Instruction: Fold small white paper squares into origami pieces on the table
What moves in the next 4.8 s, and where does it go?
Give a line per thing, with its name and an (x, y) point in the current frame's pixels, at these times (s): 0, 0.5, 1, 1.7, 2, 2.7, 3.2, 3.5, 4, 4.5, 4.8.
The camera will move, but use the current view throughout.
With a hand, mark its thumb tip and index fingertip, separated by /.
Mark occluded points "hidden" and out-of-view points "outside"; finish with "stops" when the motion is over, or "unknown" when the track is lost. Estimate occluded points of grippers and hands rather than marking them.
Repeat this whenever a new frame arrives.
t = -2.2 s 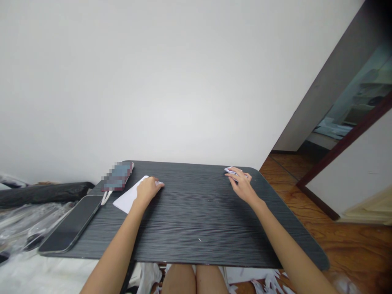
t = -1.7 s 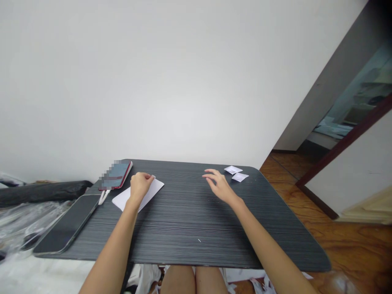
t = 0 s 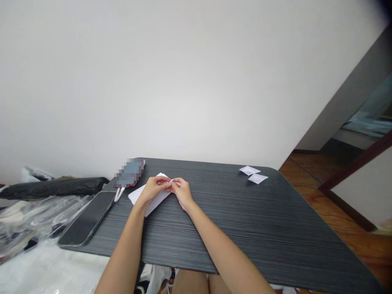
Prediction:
white paper sheet: (151, 193) (152, 193) (152, 193) (170, 167) (205, 171) (217, 189) (226, 184) (225, 189) stops
left hand: (171, 184)/(172, 182) (170, 183)/(170, 183) (170, 184)/(171, 183) (173, 150)/(173, 152) (197, 154)/(196, 153) (211, 179)/(212, 177) (225, 186)/(226, 176) (217, 174)/(220, 170) (217, 178)/(220, 176) stops
right hand: (170, 181)/(173, 182) (170, 180)/(173, 182) (170, 182)/(172, 183) (195, 164)/(187, 167) (213, 168)/(210, 169) (228, 178)/(221, 179) (232, 175)/(230, 175) (229, 178)/(226, 180) (229, 177)/(227, 181) (229, 178)/(225, 180) (229, 176)/(226, 168)

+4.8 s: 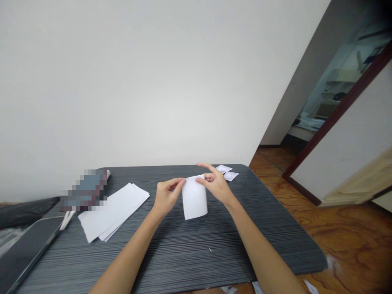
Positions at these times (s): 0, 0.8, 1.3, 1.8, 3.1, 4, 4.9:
white paper sheet: (195, 197) (191, 193) (183, 186) (187, 191) (191, 179) (192, 188) (192, 189)
left hand: (185, 182)/(187, 183) (181, 179)/(182, 178) (171, 174)/(172, 173) (180, 182)/(184, 173) (181, 181)/(181, 180) (181, 179)/(186, 185) (184, 182)/(186, 187)
right hand: (197, 180)/(195, 172) (193, 183)/(192, 186) (190, 191)/(190, 195) (193, 189)/(192, 193) (196, 178)/(191, 180) (200, 184)/(191, 184) (205, 185)/(193, 188)

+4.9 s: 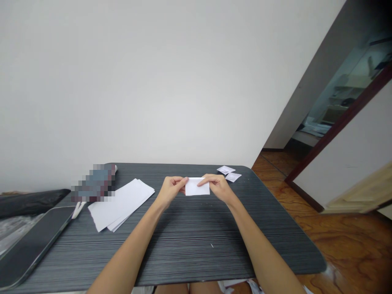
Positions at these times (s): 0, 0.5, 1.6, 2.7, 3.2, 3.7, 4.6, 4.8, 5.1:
left hand: (189, 179)/(191, 185) (189, 180)/(192, 185) (191, 180)/(191, 188) (192, 185)/(195, 178) (192, 187)/(194, 185) (191, 182)/(192, 181) (192, 183)/(193, 176) stops
right hand: (209, 184)/(198, 186) (210, 183)/(200, 189) (202, 177)/(208, 187) (204, 176)/(207, 186) (204, 177)/(204, 185) (200, 180)/(200, 179) (201, 180)/(205, 168) (198, 178)/(200, 170) (199, 178)/(201, 167)

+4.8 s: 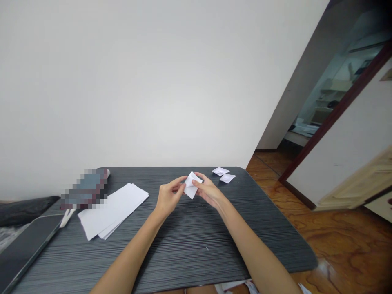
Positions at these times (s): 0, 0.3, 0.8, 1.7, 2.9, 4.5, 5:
white paper sheet: (192, 185) (192, 185) (192, 186) (196, 194) (196, 197) (186, 186) (186, 183)
left hand: (185, 186)/(187, 177) (185, 185)/(187, 180) (184, 190)/(188, 191) (186, 185)/(188, 197) (190, 193)/(190, 202) (181, 181)/(180, 179) (179, 179)/(182, 177)
right hand: (193, 180)/(195, 172) (194, 181)/(196, 170) (197, 178)/(192, 188) (196, 190)/(188, 188) (194, 191)/(192, 193) (188, 183)/(187, 183) (188, 182)/(185, 186)

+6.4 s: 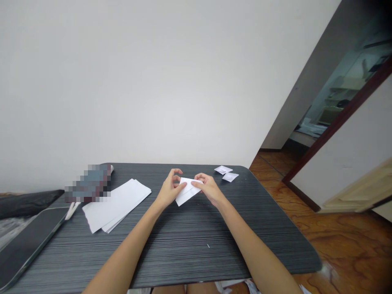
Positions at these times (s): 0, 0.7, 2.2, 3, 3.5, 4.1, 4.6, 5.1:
left hand: (187, 184)/(183, 175) (194, 189)/(188, 181) (190, 188)/(192, 182) (188, 192)/(190, 195) (182, 187)/(180, 190) (188, 194)/(192, 195) (182, 189)/(184, 187) (182, 187)/(183, 188)
right hand: (191, 182)/(195, 182) (192, 182)/(189, 172) (193, 184)/(188, 183) (197, 189)/(194, 191) (199, 187)/(199, 187) (198, 195)/(193, 191) (192, 189)/(196, 184) (194, 187)/(193, 189)

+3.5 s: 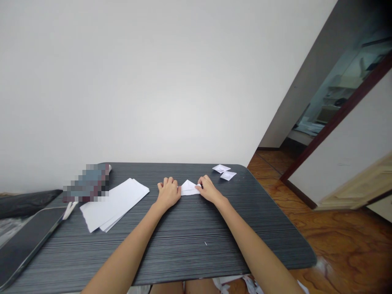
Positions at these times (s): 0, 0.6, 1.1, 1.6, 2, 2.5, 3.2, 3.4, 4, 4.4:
white paper sheet: (189, 189) (190, 186) (187, 191) (185, 187) (187, 189) (187, 190) (187, 188) (186, 186) (189, 181) (189, 180)
left hand: (180, 187)/(178, 189) (186, 194)/(190, 194) (180, 189)/(182, 187) (180, 186)/(181, 187) (179, 189)/(182, 189) (179, 192)/(187, 192) (177, 192)/(179, 191) (177, 191)/(178, 189) (177, 184)/(178, 181) (178, 184)/(178, 180)
right hand: (197, 186)/(197, 186) (196, 194)/(191, 190) (190, 188)/(194, 183) (192, 186)/(190, 188) (193, 189)/(189, 185) (195, 190)/(187, 190) (195, 191)/(197, 188) (189, 192)/(190, 185) (192, 182)/(195, 180) (193, 181)/(196, 178)

